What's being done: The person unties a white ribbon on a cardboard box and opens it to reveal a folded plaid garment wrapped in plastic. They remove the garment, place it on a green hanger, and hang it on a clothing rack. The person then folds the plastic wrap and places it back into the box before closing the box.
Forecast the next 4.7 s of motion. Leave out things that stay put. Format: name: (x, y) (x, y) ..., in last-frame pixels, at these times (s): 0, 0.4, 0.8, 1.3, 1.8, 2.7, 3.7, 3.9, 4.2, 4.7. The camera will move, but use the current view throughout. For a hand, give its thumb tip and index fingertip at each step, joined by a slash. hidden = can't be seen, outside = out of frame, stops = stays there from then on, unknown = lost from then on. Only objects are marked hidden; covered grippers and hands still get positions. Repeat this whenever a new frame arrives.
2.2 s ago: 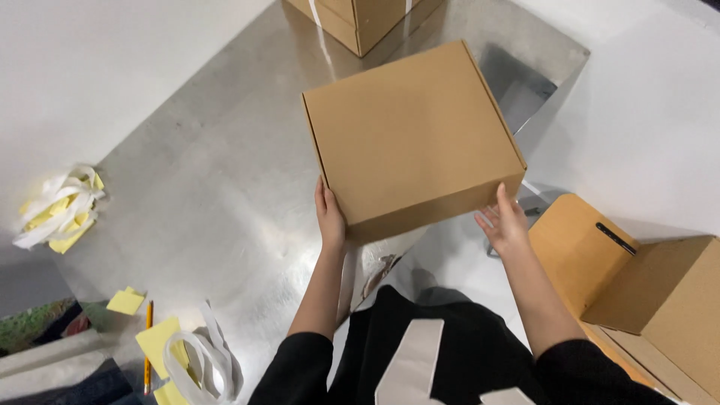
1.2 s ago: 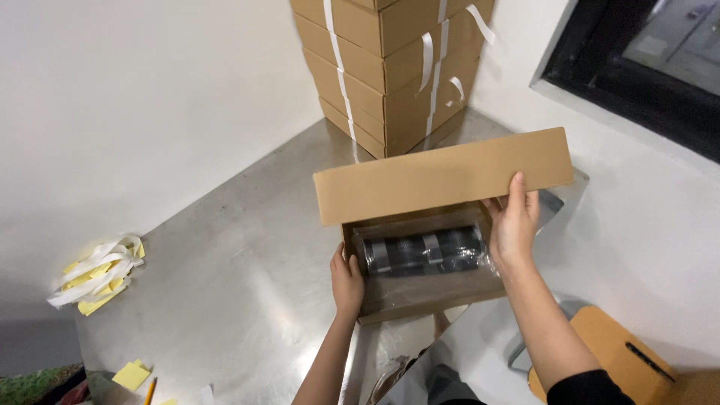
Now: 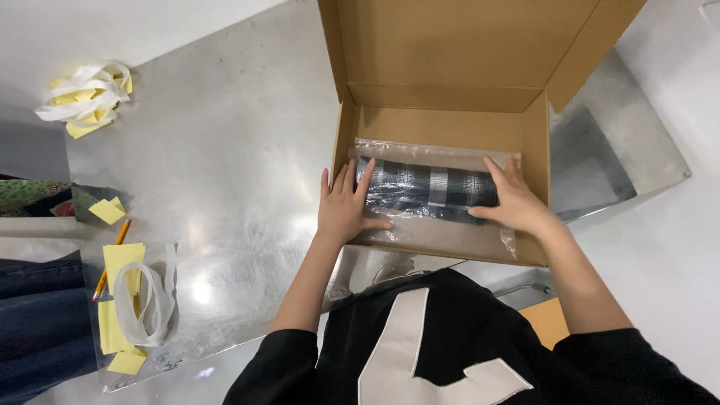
clear plastic bag: (433, 197) (429, 196) (431, 172) (436, 149) (441, 195) (433, 267) (419, 285) (421, 285) (419, 285) (425, 296)
black and white plaid garment: (428, 191) (425, 192) (427, 152) (428, 154) (426, 165) stops
left hand: (390, 230)/(373, 160) (379, 225)/(371, 165) (351, 154)/(343, 134) (314, 126)/(315, 104) (305, 158)/(312, 130) (338, 370)/(339, 366) outside outside outside outside
right hand: (467, 213)/(484, 157) (472, 235)/(485, 173) (529, 165)/(528, 140) (601, 136)/(594, 119) (642, 183)/(626, 155) (519, 400)/(523, 395) outside outside outside outside

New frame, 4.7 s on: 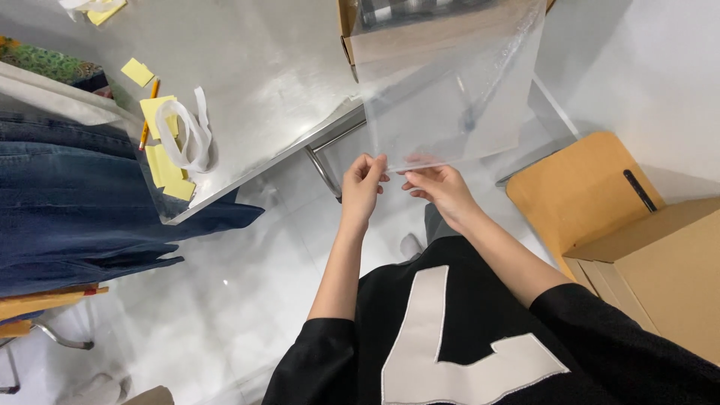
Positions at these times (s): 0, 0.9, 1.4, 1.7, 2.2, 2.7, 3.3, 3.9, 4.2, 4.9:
clear plastic bag: (444, 88) (437, 84) (455, 85) (462, 86) (463, 88) (466, 76) (488, 42) (479, 76) (506, 50) outside
black and white plaid garment: (425, 11) (425, 11) (425, 11) (425, 11) (425, 11) (425, 11) (425, 11) (421, 18) (417, 28) outside
left hand: (382, 157)/(384, 174) (384, 157)/(385, 175) (373, 159)/(358, 155) (464, 170)/(448, 136) (440, 161)/(443, 137) (429, 87)/(424, 85) outside/(433, 6) outside outside outside
right hand: (403, 173)/(406, 167) (419, 154)/(420, 157) (547, 126)/(547, 138) (548, 127)/(550, 139) (552, 126)/(551, 140) (570, 113)/(620, 83) (423, 44)/(420, 23) (448, 3)/outside (460, 2)/outside outside

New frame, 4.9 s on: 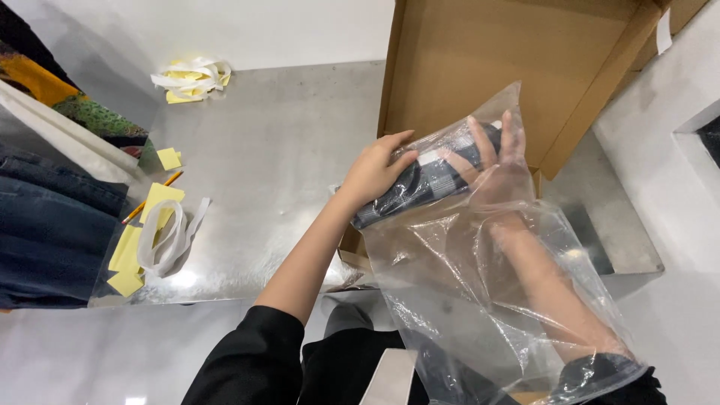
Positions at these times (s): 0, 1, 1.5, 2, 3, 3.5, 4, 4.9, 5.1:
clear plastic bag: (484, 259) (424, 175) (429, 179) (433, 193) (435, 185) (440, 211) (440, 211) hidden hidden
black and white plaid garment: (430, 174) (453, 172) (556, 193) (590, 220) (617, 200) (483, 171) (259, 221) outside outside
left hand: (418, 152)/(412, 132) (294, 136)/(295, 136) (314, 163)/(316, 164) (313, 168)/(317, 170) (330, 159)/(328, 153) (372, 177)/(344, 155) (264, 237)/(257, 213) outside outside
right hand: (458, 164)/(470, 121) (499, 185)/(499, 154) (578, 225)/(598, 209) (628, 249)/(648, 228) (653, 251)/(682, 222) (525, 201)/(543, 164) (316, 240)/(305, 193) outside outside

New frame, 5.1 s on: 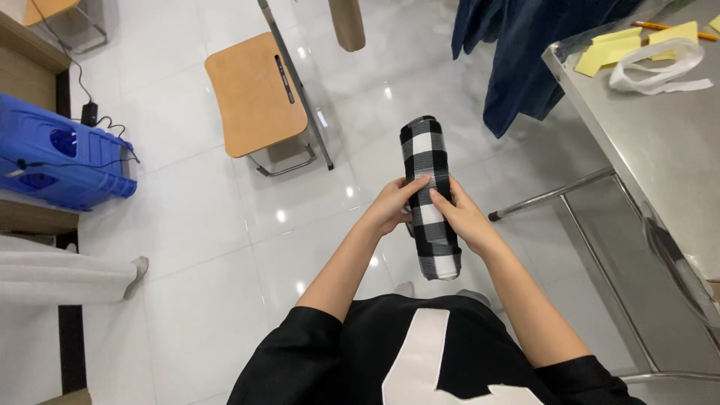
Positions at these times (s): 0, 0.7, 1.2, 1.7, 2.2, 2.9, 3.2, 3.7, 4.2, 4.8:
black and white plaid garment: (431, 197) (433, 216) (471, 208) (454, 204) (452, 226) (466, 229) (459, 210) (461, 219) (465, 220) (456, 195)
left hand: (431, 173)/(420, 179) (448, 179)/(432, 184) (464, 182)/(453, 187) (440, 170)/(446, 184) (462, 207)/(451, 191) (493, 201)/(481, 206) (479, 179)/(463, 181) (465, 208)/(468, 192) (466, 190)/(476, 184) (477, 226)/(479, 177)
right hand: (424, 188)/(435, 167) (437, 194)/(439, 173) (471, 189)/(472, 181) (464, 193)/(465, 182) (465, 190)/(458, 185) (495, 181)/(463, 187) (491, 188)/(480, 171) (493, 188)/(472, 180) (499, 186)/(472, 186) (488, 162)/(462, 174)

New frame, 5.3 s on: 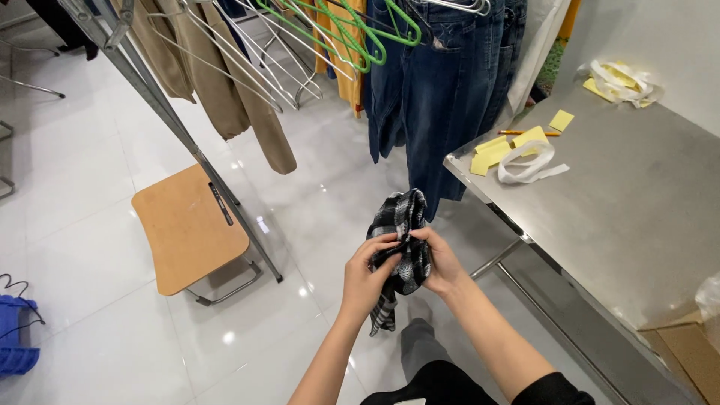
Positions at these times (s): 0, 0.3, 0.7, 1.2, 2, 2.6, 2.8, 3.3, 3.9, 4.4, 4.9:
black and white plaid garment: (397, 250) (387, 211) (378, 159) (374, 142) (380, 139) (379, 163) (375, 187) (366, 266) (351, 332) (340, 335) (358, 299)
green plastic hanger: (388, 20) (388, 20) (388, 20) (360, 10) (373, 29) (423, 169) (419, 184) (409, 205) (429, 181) (350, 234) (358, 206)
left hand: (401, 255)/(400, 242) (365, 172)/(366, 171) (358, 109)/(360, 109) (351, 101)/(349, 105) (356, 101)/(357, 105) (351, 124)/(359, 134) (350, 151)/(353, 166) (338, 224)/(341, 236) (306, 282)/(310, 291) (293, 276)/(293, 269) (272, 279)/(270, 277)
right hand: (408, 229)/(400, 232) (419, 200)/(403, 183) (455, 53)/(440, 37) outside (390, 13)/(381, 2) (414, 137)/(416, 151) (414, 163)/(415, 171) (452, 186)/(448, 193) (441, 198)/(448, 209) (376, 229)/(380, 239) (391, 185)/(403, 195)

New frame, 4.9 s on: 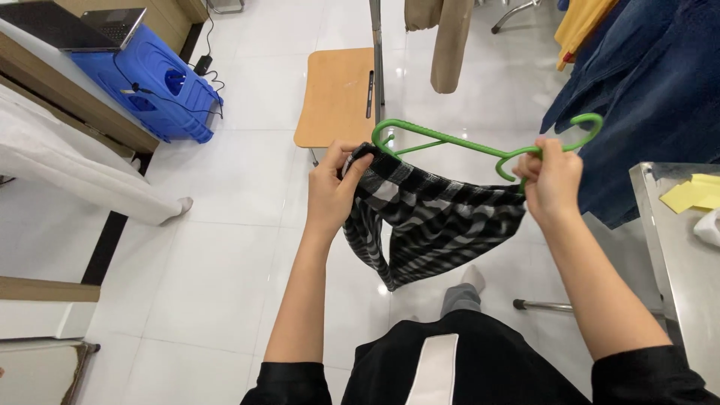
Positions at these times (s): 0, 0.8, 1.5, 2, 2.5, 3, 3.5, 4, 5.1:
black and white plaid garment: (428, 219) (460, 211) (468, 214) (515, 225) (577, 200) (641, 148) (653, 113) outside outside
green plastic hanger: (484, 150) (490, 171) (482, 155) (558, 145) (591, 93) (682, 30) outside outside outside
left hand: (368, 155)/(368, 153) (376, 162)/(385, 153) (416, 156)/(418, 153) (487, 128)/(495, 110) (559, 32)/(577, 32) outside outside outside (571, 67)/(586, 74)
right hand: (536, 141)/(542, 159) (501, 150)/(501, 158) (535, 156)/(526, 139) (624, 212)/(611, 217) (649, 171)/(630, 154) outside/(714, 96) (705, 111)/outside outside (601, 136)/(615, 106)

